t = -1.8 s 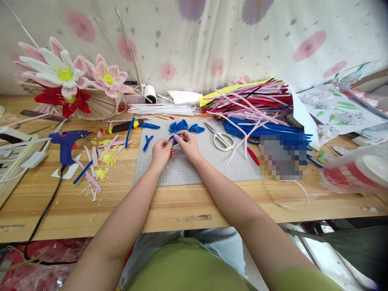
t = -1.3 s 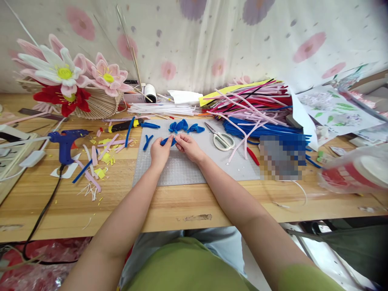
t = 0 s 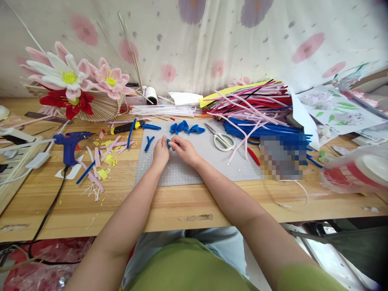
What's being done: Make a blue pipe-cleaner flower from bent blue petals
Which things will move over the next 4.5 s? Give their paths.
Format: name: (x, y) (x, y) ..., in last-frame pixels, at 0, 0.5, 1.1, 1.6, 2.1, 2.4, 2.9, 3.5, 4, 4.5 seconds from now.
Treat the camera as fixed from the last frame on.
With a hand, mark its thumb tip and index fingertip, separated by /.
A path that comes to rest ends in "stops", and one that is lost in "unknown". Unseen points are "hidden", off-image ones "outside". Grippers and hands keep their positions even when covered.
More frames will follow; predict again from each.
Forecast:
blue pipe-cleaner petal: (169, 143) (172, 143) (177, 140) (176, 139) (172, 139) (178, 142) (177, 145) (177, 144) (170, 147) (169, 149)
left hand: (166, 133)/(168, 144) (171, 137)/(171, 145) (180, 146)/(177, 151) (180, 147)/(174, 154) (171, 145)/(173, 149) (176, 147)/(177, 152) (180, 152)/(178, 156) (177, 145)/(176, 153) (165, 140)/(165, 151) (170, 143)/(163, 153)
right hand: (168, 143)/(174, 149) (174, 137)/(178, 145) (178, 139)/(182, 135) (173, 143)/(176, 145) (171, 143)/(172, 148) (172, 139)/(169, 143) (171, 140)/(166, 146) (180, 133)/(176, 139) (173, 147)/(178, 151) (173, 146)/(176, 153)

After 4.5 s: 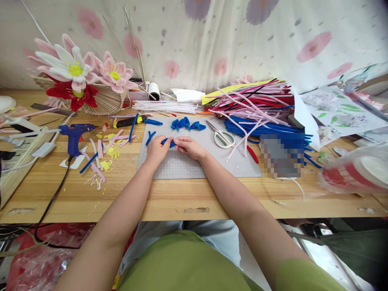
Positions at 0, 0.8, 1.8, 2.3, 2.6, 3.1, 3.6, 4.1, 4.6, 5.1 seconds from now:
blue pipe-cleaner petal: (170, 143) (167, 139) (169, 138) (168, 139) (173, 137) (177, 137) (179, 137) (178, 140) stops
left hand: (171, 138)/(163, 147) (169, 135)/(168, 135) (169, 133)/(167, 135) (169, 135)/(168, 136) (171, 133)/(171, 136) (181, 146)/(178, 146) (181, 144)/(178, 147) (177, 144)/(176, 151) stops
right hand: (173, 140)/(176, 148) (167, 143)/(171, 150) (172, 136)/(175, 144) (170, 142)/(175, 148) (178, 134)/(179, 141) (182, 132)/(180, 136) (176, 137)/(178, 139) (183, 130)/(185, 138) (181, 134)/(188, 140) (185, 130)/(187, 141)

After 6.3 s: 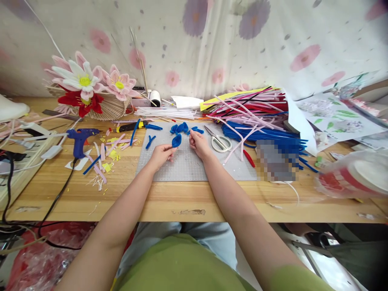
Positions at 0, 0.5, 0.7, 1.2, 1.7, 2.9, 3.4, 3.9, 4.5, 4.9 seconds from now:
blue pipe-cleaner petal: (176, 141) (174, 138) (175, 136) (174, 132) (167, 134) (169, 135) (155, 132) (160, 134) (165, 134) (161, 133)
blue pipe-cleaner petal: (199, 131) (199, 131) (199, 131) (195, 133) (196, 133) (176, 137) (164, 132) hidden hidden hidden
blue pipe-cleaner petal: (194, 129) (194, 129) (194, 129) (194, 129) (194, 129) (194, 129) (189, 132) (169, 135) stops
left hand: (179, 148)/(177, 150) (178, 145)/(175, 150) (175, 144)/(176, 145) (177, 138)/(175, 139) (172, 141)/(172, 140) (174, 141)/(175, 145) (161, 136)/(164, 140) (165, 139)/(167, 142) (168, 142)/(170, 140) (167, 140)/(168, 143)
right hand: (189, 129)/(191, 138) (200, 125)/(198, 133) (207, 126)/(204, 129) (195, 137)/(192, 132) (195, 135)/(193, 131) (178, 142)/(173, 135) (187, 134)/(187, 132) (174, 141)/(170, 140) (175, 141)/(171, 140) (174, 139)/(175, 128)

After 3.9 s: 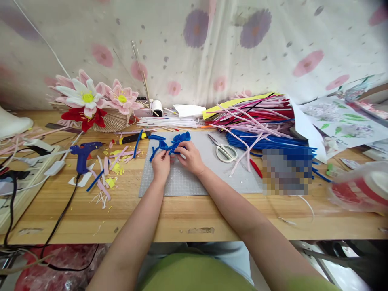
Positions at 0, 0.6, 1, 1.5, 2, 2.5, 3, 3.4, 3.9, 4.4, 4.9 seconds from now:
blue pipe-cleaner petal: (164, 145) (169, 145) (165, 145) (176, 146) (175, 146) (160, 143) (166, 143) (164, 143) (157, 143) (169, 144) (172, 145)
blue pipe-cleaner petal: (174, 148) (175, 151) (176, 149) (183, 153) (182, 154) (168, 150) hidden hidden hidden hidden hidden
blue pipe-cleaner petal: (187, 136) (187, 136) (187, 136) (187, 136) (187, 136) (188, 137) (193, 145) (190, 146) (183, 149) (182, 145) (183, 152)
left hand: (170, 151)/(171, 154) (172, 154)/(174, 151) (171, 152)/(173, 155) (180, 155)/(181, 157) (181, 156)/(182, 160) (167, 151)/(170, 154) (171, 151)/(174, 154) (169, 151)/(173, 152) (166, 147)/(169, 150) (175, 152)/(178, 155) (178, 154)/(180, 158)
right hand: (178, 153)/(174, 152) (179, 153)/(175, 152) (179, 152)/(180, 140) (182, 147)/(183, 147) (181, 147)/(183, 146) (189, 135)/(190, 135) (194, 144)/(197, 138) (188, 148)/(193, 143) (184, 148)/(190, 140) stops

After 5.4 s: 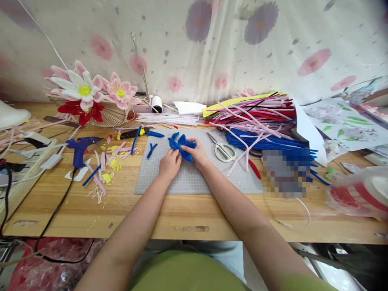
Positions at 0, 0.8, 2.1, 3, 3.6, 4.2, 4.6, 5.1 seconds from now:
blue pipe-cleaner petal: (173, 143) (162, 144) (160, 142) (164, 143) (161, 140) (143, 142) (152, 140) (162, 142)
blue pipe-cleaner petal: (190, 145) (185, 143) (175, 158) (179, 147) (179, 147) hidden hidden hidden
blue pipe-cleaner petal: hidden hidden hidden hidden hidden (172, 137) (173, 157) (176, 157)
left hand: (180, 156)/(182, 153) (172, 150)/(174, 156) (168, 150)/(170, 151) (170, 151)/(173, 154) (170, 149)/(168, 152) (153, 142)/(154, 144) (162, 149)/(165, 149) (168, 152)/(171, 153)
right hand: (181, 147)/(189, 141) (186, 139)/(190, 135) (170, 151)/(171, 158) (172, 148)/(173, 156) (185, 140)/(183, 145) (175, 139)/(171, 139) (166, 155)/(170, 154) (170, 152)/(172, 155)

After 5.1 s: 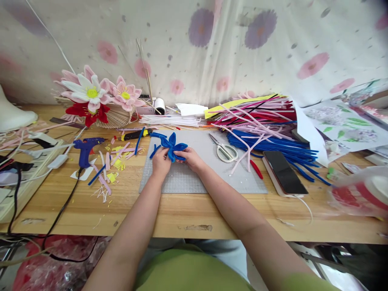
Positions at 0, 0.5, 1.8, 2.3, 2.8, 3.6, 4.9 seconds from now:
blue pipe-cleaner petal: (165, 142) (167, 144) (164, 142) (167, 142) (173, 145) (174, 146) (166, 144)
left hand: (171, 153)/(174, 153) (175, 155)/(177, 152) (171, 151)/(172, 152) (174, 153)/(175, 153) (175, 159)/(178, 157) (176, 159)/(180, 158) unknown
right hand: (174, 152)/(176, 155) (175, 152)/(176, 155) (181, 157)/(179, 148) (182, 152)/(182, 150) (185, 152)/(187, 148) (183, 154)/(184, 149) (186, 143)/(184, 146)

